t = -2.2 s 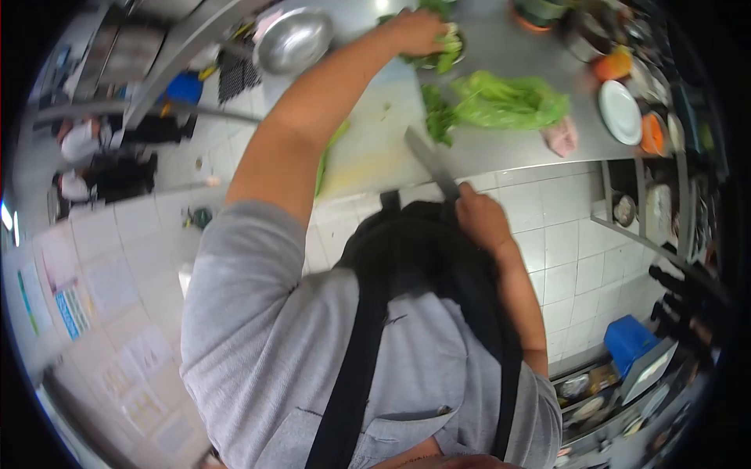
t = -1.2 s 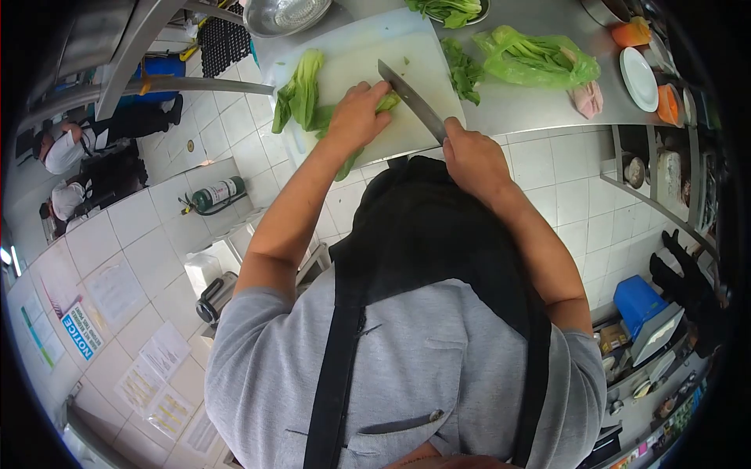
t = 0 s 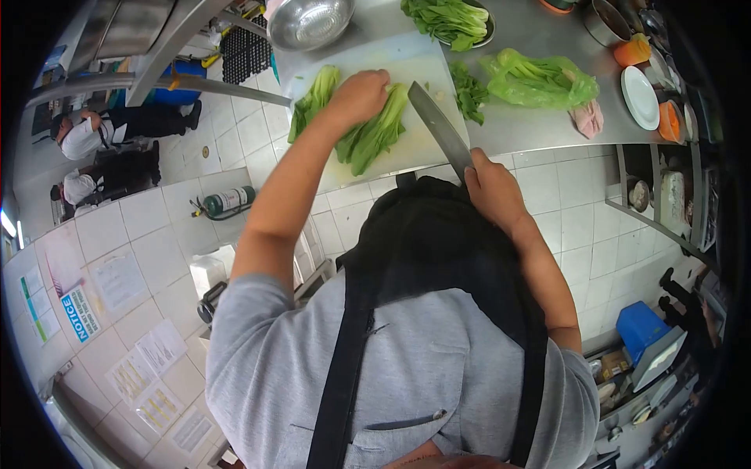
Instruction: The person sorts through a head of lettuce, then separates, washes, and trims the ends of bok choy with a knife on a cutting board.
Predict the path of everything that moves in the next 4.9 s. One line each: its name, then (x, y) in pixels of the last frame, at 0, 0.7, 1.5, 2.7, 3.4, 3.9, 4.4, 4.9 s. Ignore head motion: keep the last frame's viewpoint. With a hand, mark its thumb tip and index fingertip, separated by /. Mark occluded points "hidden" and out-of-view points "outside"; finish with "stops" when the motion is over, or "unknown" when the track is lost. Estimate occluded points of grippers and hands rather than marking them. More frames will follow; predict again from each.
large kitchen knife: (445, 132) (438, 136) (429, 113) (448, 130) (422, 77) (439, 84) (414, 109) (441, 119)
large bok choy head: (373, 131) (375, 131) (354, 129) (382, 81) (388, 114) (390, 130) (384, 130) (357, 80)
small loose bok choy leaf: hidden (394, 50) (432, 67) (450, 71) stops
left hand: (379, 89)/(383, 84) (372, 100)/(366, 95) (378, 121)/(390, 110) (374, 118)/(378, 100) (389, 157)/(382, 128) (356, 158)/(376, 135) (342, 139)/(371, 129) (376, 119)/(365, 88)
right hand: (471, 171)/(476, 165) (467, 169)/(470, 163) (463, 148)/(466, 140) (471, 165)/(477, 159) (447, 121)/(456, 115) (464, 122)/(470, 115) (444, 140)/(450, 131) (465, 148)/(471, 139)

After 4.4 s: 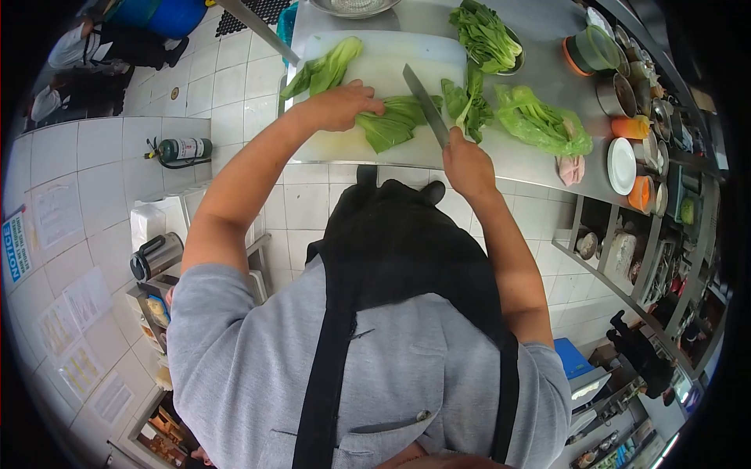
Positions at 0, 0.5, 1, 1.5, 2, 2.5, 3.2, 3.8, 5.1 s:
large kitchen knife: (429, 109) (450, 127) (445, 125) (425, 119) (445, 143) (427, 139) (431, 149) (491, 170) (508, 189)
large bok choy head: (393, 118) (393, 62) (399, 81) (394, 81) (396, 84) (398, 87) (406, 85) (405, 90) (510, 44)
left hand: (346, 114)/(378, 113) (396, 106)/(395, 72) (400, 124)/(408, 105) (400, 120)/(409, 106) (388, 126)/(398, 118) (395, 133)/(403, 121) (365, 101)/(363, 92) (401, 122)/(424, 114) (520, 70)/(526, 38)
right hand: (448, 147)/(455, 141) (465, 160)/(471, 154) (462, 166)/(468, 164) (442, 158)/(449, 154) (463, 180)/(469, 176) (450, 176)/(454, 171) (456, 181)/(461, 179) (500, 210)/(502, 209) (509, 226)/(513, 218)

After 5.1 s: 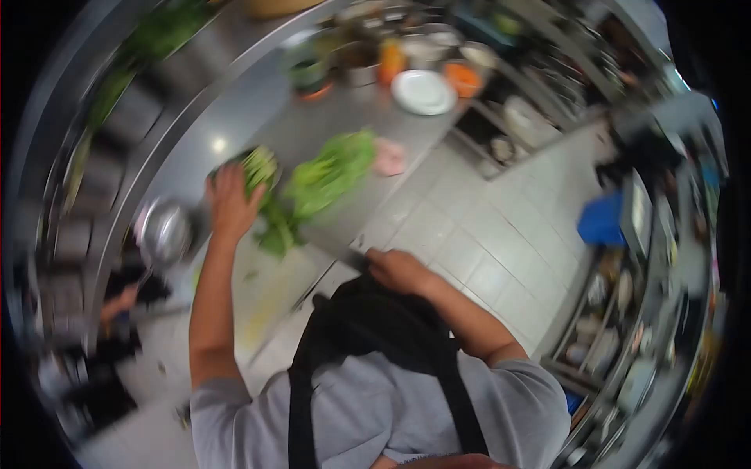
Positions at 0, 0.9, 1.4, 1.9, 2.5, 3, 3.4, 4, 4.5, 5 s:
large kitchen knife: (344, 253) (275, 272) (259, 288) (259, 284) (261, 289) (254, 285) (250, 289) (262, 278) (267, 278) (260, 300)
large bok choy head: (244, 174) (242, 190) stops
small bok choy head: hidden (211, 295) (251, 319) (250, 314) (245, 319) (234, 307) (236, 306) (228, 321) (242, 312) (244, 308)
left hand: (259, 186)/(239, 164) (220, 295)/(206, 280) (242, 295)/(245, 298) (239, 291)/(245, 296) (238, 306)/(243, 298) (236, 312)/(227, 292) (240, 311)/(230, 295) (204, 315)/(207, 296) (229, 299)/(233, 286) (229, 299)/(213, 290)
right hand: (374, 270)/(373, 260) (300, 282)/(304, 276) (289, 296)/(294, 288) (289, 293)/(292, 286) (290, 295)/(291, 287) (284, 294)/(286, 286) (280, 300)/(282, 292) (293, 292)/(293, 283) (295, 288)/(298, 281) (289, 302)/(292, 295)

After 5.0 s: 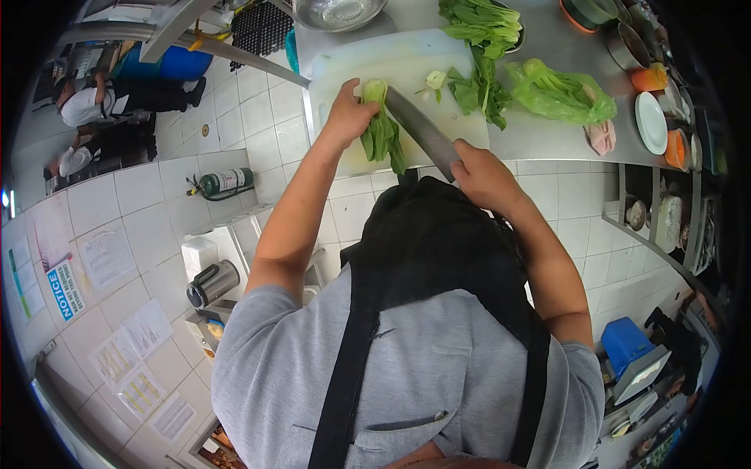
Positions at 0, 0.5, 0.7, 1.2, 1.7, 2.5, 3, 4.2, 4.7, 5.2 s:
large kitchen knife: (425, 134) (420, 133) (417, 132) (421, 127) (421, 119) (423, 118) (402, 117) (410, 118) (424, 116) (399, 81)
small bok choy head: (380, 125) (379, 127) (367, 128) (364, 118) (360, 105) (362, 143) (365, 144) (367, 149) (368, 115) (369, 120)
single bok choy leaf with stalk: hidden hidden (408, 145) (399, 140) (429, 79) (376, 55) stops
left hand: (376, 105)/(358, 84) (370, 109)/(358, 88) (363, 110)/(352, 93) (356, 94)/(347, 75) (358, 91)/(371, 103) (367, 124)/(380, 120) (371, 126)/(382, 119) (368, 131)/(379, 121) (352, 118)/(335, 73) (361, 141)/(340, 139)
right hand: (458, 163)/(463, 159) (447, 158)/(450, 153) (449, 163)/(454, 157) (450, 160)/(455, 156) (457, 159)/(457, 150) (456, 153)/(459, 148) (448, 152)/(445, 144) (449, 155)/(447, 145) (447, 145)/(449, 139) (431, 126)/(438, 119)

